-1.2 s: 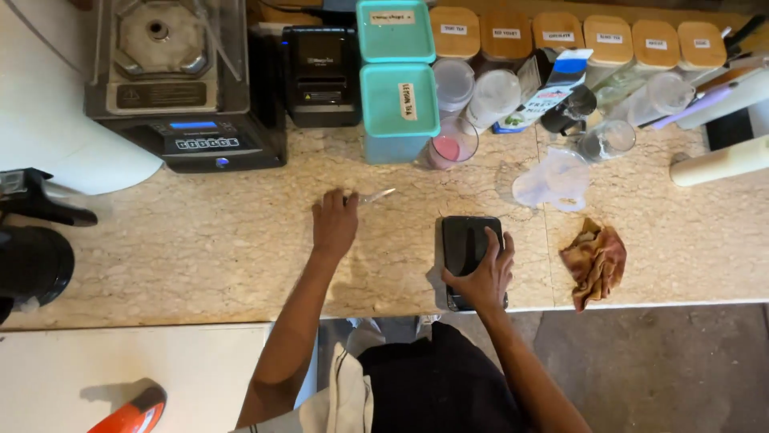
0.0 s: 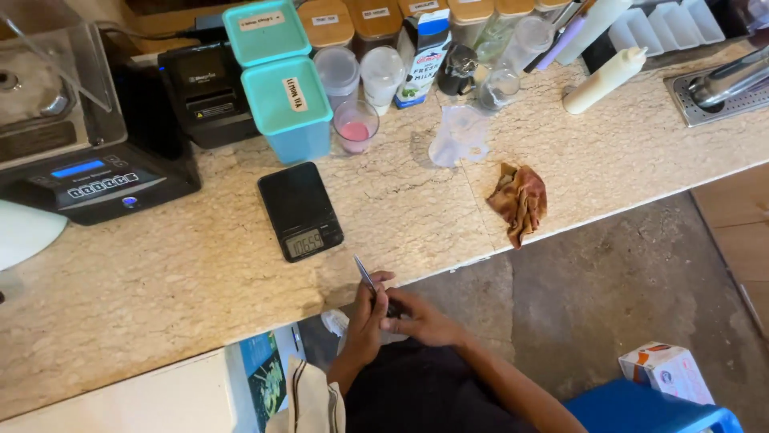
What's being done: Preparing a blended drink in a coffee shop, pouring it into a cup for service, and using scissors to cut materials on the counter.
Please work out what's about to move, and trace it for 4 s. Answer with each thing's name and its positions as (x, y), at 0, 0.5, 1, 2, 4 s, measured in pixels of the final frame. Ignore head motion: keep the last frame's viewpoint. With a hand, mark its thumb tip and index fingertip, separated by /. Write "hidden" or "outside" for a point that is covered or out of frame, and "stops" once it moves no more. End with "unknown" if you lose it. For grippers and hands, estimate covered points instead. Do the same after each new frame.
black-handled scissors: (376, 289) (580, 336) (713, 340) outside hidden
left hand: (381, 292)/(392, 277) (600, 345)/(595, 340) (743, 343)/(728, 346) outside outside
right hand: (382, 325)/(371, 310) (590, 350)/(585, 342) (701, 360)/(698, 342) outside outside

